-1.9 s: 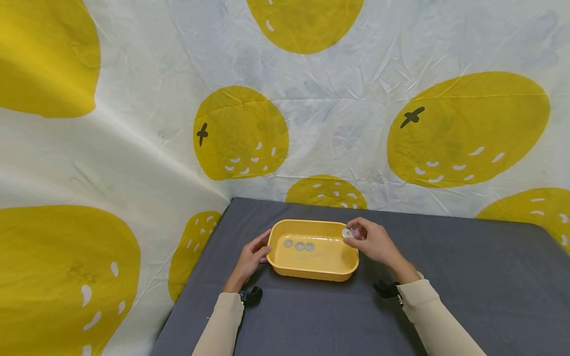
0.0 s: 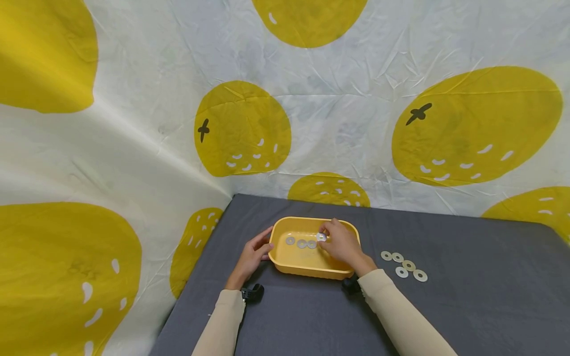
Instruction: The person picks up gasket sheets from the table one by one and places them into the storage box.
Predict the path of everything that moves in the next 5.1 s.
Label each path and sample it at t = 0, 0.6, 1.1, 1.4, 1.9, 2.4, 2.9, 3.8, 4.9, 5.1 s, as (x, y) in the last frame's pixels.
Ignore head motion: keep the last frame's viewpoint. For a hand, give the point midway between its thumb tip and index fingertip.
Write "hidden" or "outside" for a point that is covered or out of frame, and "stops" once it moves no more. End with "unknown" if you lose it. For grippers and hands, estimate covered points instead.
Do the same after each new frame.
silver metal washer gasket: (420, 276) (420, 276) (420, 276) (420, 276) (420, 276) (420, 276) (420, 275) (421, 273) (393, 245) (387, 241)
right hand: (325, 240) (325, 242) (326, 242) (327, 233) (384, 233) (423, 261) (426, 275) (423, 273) (394, 250) (389, 245)

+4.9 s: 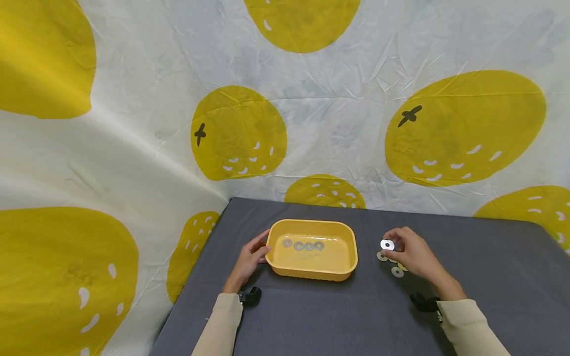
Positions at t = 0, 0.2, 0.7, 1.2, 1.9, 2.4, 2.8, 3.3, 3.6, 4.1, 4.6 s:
silver metal washer gasket: (387, 244) (381, 241) (366, 234) (339, 234) (309, 240) (295, 243) (287, 248) (282, 248) stops
right hand: (389, 249) (384, 245) (367, 236) (342, 237) (310, 244) (297, 247) (288, 251) (284, 252) (283, 252) (283, 251) (288, 239)

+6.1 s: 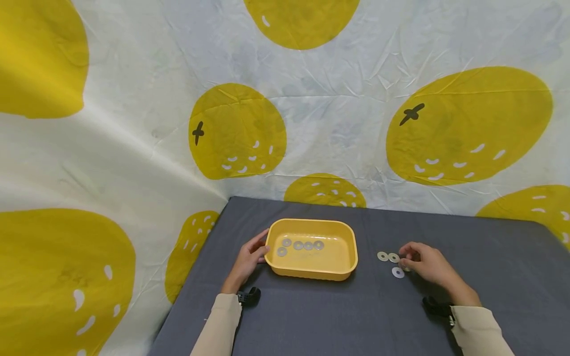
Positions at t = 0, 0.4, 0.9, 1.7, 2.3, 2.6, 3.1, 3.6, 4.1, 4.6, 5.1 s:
brass-tinted metal washer gasket: (404, 265) (404, 264) (405, 264) (407, 262) (404, 255) (403, 255) (399, 253) (396, 251) (388, 251) (380, 247) (364, 242)
right hand: (407, 260) (411, 267) (412, 267) (408, 266) (409, 261) (407, 259) (403, 256) (399, 254) (392, 253) (384, 250) (369, 245)

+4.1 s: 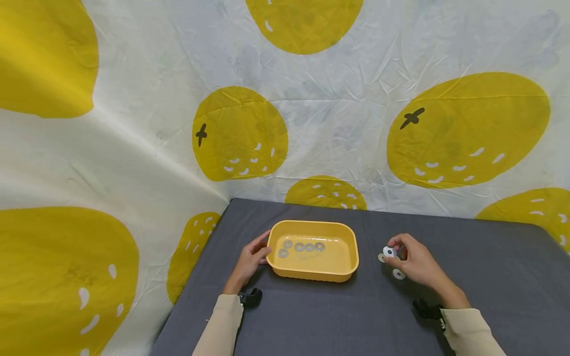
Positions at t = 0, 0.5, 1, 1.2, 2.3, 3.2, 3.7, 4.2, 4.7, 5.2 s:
brass-tinted metal washer gasket: (389, 252) (381, 248) (366, 243) (360, 242) (311, 244) (296, 250) (295, 252) (295, 253) stops
right hand: (393, 254) (385, 251) (370, 247) (364, 245) (314, 248) (299, 254) (298, 255) (298, 256) (303, 248) (358, 236)

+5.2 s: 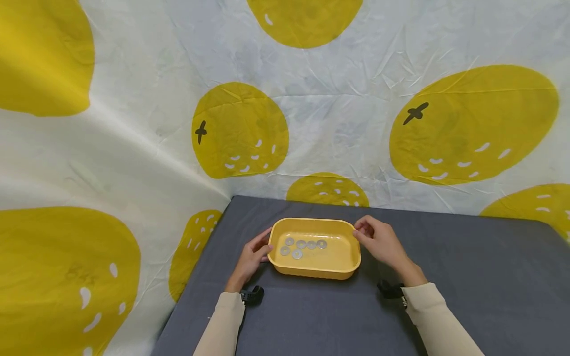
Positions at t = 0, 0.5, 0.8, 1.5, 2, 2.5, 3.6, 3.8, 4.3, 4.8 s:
silver metal washer gasket: (397, 257) (397, 257) (397, 255) (398, 255) (400, 257) (399, 252) (387, 245) (383, 245) (379, 243) (364, 243)
right hand: (360, 234) (401, 249) (405, 257) (404, 259) (402, 257) (401, 254) (390, 249) (387, 248) (384, 246) (369, 246)

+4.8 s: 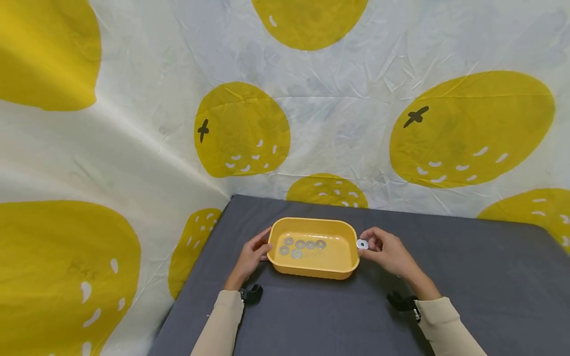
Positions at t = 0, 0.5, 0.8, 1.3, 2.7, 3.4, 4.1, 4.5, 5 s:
silver metal washer gasket: (362, 244) (334, 239) (322, 239) (311, 246) (307, 252) stops
right hand: (367, 247) (339, 243) (326, 243) (315, 250) (311, 254) (348, 229) (403, 267) (404, 274) (404, 273)

